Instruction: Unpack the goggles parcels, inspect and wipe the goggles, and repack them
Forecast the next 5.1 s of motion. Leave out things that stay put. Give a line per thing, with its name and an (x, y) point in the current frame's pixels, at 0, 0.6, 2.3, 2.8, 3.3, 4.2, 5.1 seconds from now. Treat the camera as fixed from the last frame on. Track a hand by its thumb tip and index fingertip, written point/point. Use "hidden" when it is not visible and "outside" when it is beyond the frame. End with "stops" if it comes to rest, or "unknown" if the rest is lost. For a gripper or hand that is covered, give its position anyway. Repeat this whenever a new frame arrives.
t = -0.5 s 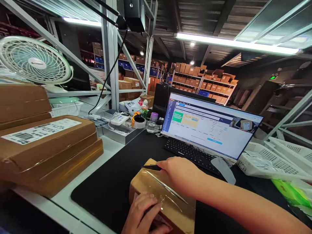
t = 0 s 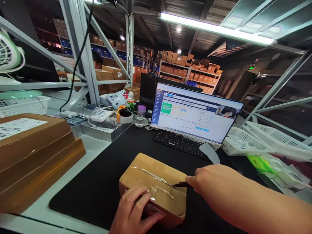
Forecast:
brown cardboard shipping box: (154, 189) (153, 191) (159, 189) (153, 188) (156, 192) (157, 188) (153, 171)
black utility knife: (140, 164) (139, 166) (177, 163) (176, 161) (181, 161) (206, 159) (218, 157)
left hand: (156, 208)/(150, 195) (149, 204)/(147, 191) (155, 204)/(153, 184) unknown

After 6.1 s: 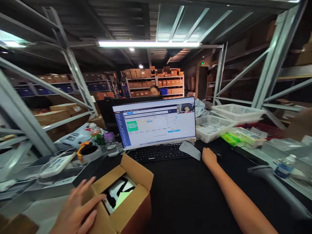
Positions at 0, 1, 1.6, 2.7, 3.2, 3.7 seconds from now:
brown cardboard shipping box: (123, 198) hidden (126, 209) (147, 193) (158, 196) (68, 160)
silver and red goggles box sleeve: (118, 192) (118, 192) (118, 192) hidden hidden (154, 202)
light green paper note: (124, 198) (111, 216) (128, 205) hidden hidden hidden
right hand: (200, 154)/(203, 152) (127, 203)/(143, 201) (138, 228)/(137, 181) (166, 231)/(159, 168) (194, 228)/(174, 200) (188, 214)/(176, 164)

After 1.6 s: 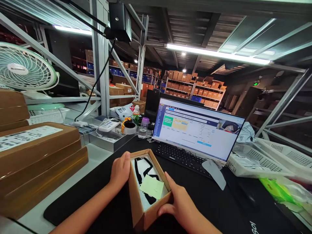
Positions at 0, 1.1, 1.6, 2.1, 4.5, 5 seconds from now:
brown cardboard shipping box: (148, 189) (177, 189) (183, 199) (132, 127) hidden (102, 158)
silver and red goggles box sleeve: (146, 175) hidden hidden (172, 200) (167, 200) (209, 163)
clear plastic cushioning wrap: hidden hidden hidden (182, 227) (92, 164) (92, 164)
left hand: (128, 153)/(131, 159) (156, 198)/(157, 160) (168, 201)/(180, 166) (110, 125)/(111, 125) unknown
right hand: (155, 213)/(163, 171) outside/(187, 171) outside/(189, 212) outside/(202, 178) (188, 230)/(173, 176) (219, 181)/(223, 150)

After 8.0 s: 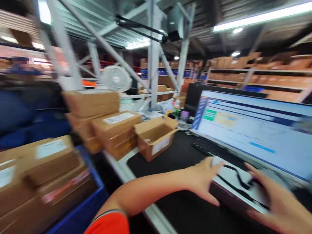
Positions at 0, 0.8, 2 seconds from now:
silver and red goggles box sleeve: (236, 189) (214, 167) (214, 182)
left hand: (221, 218)/(222, 161) (198, 176)/(192, 145) (195, 161)/(200, 159)
right hand: (241, 195)/(242, 165) (252, 176)/(226, 169) (258, 217)/(248, 195)

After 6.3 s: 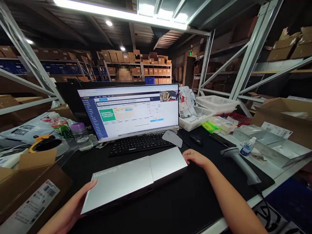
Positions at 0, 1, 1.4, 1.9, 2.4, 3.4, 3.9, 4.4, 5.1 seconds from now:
silver and red goggles box sleeve: (118, 184) (94, 196) (90, 198) (95, 203) (48, 193) (65, 197) stops
silver inner box tray: (167, 163) (166, 165) (170, 162) (170, 164) (162, 166) (158, 208) hidden hidden (139, 216)
small white labelled packet: hidden hidden hidden hidden hidden (185, 169) (184, 166) (154, 185) (123, 211)
left hand: (101, 180)/(107, 180) (65, 197)/(59, 182) (86, 219)/(55, 186) (101, 218)/(71, 184) (53, 201)/(33, 175) (134, 231)/(131, 219) unknown
right hand: (182, 159)/(187, 163) (177, 161)/(180, 163) (185, 152)/(180, 147) (179, 172)/(177, 147) (174, 175)/(175, 145) (190, 217)/(184, 226) (187, 174)/(179, 157) (158, 198)/(150, 175) outside/(119, 203)

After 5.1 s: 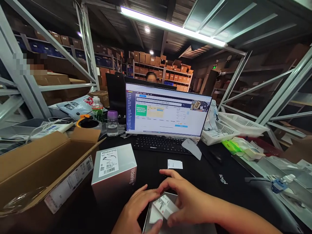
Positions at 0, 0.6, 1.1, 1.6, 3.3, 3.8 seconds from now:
silver inner box tray: (178, 218) (174, 214) hidden hidden hidden (184, 181)
black goggles case: hidden hidden hidden hidden (182, 175) (211, 156)
white paper cards: (175, 164) (175, 164) (174, 165) (180, 155) (185, 221) (185, 221)
small white labelled packet: (163, 207) (165, 212) hidden hidden hidden (175, 177)
left hand: (160, 216)/(159, 196) (156, 209)/(157, 214) unknown
right hand: outside/(158, 198) (173, 233)/(167, 199) (180, 170)/(170, 160) (181, 156)/(178, 152) (196, 192)/(189, 162) (216, 167)/(228, 152)

